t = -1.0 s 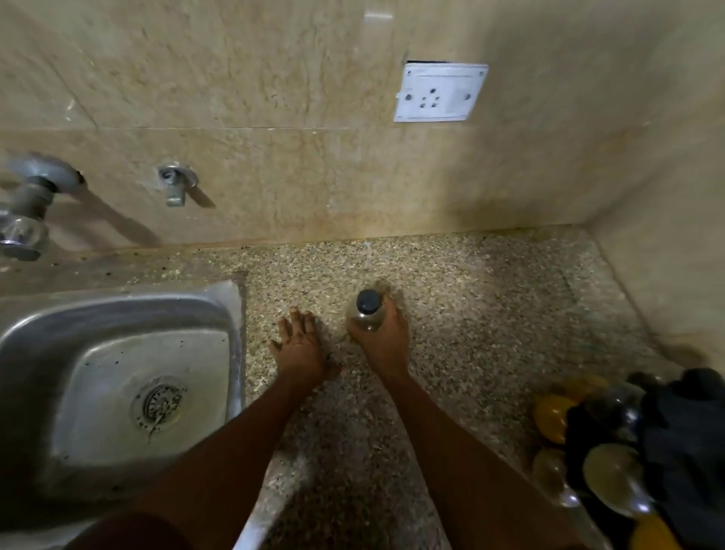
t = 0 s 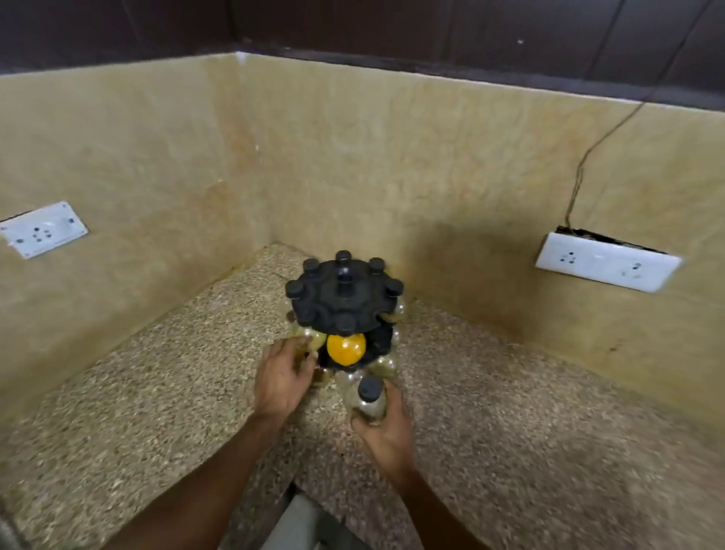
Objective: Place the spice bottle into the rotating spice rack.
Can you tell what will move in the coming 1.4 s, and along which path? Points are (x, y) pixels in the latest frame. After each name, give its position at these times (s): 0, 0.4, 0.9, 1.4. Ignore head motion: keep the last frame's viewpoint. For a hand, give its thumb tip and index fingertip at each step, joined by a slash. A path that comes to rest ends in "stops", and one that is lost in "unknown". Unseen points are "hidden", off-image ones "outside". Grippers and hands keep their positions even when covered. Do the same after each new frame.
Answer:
clear spice bottle with black cap: (369, 398) (408, 366) (393, 324) (391, 325)
left hand: (312, 355)/(305, 346) (379, 313)/(367, 302) (380, 318)/(371, 297) (395, 322)/(370, 309)
right hand: (353, 418)/(377, 382) (393, 388)/(415, 359) (377, 330)/(399, 308) (375, 334)/(395, 308)

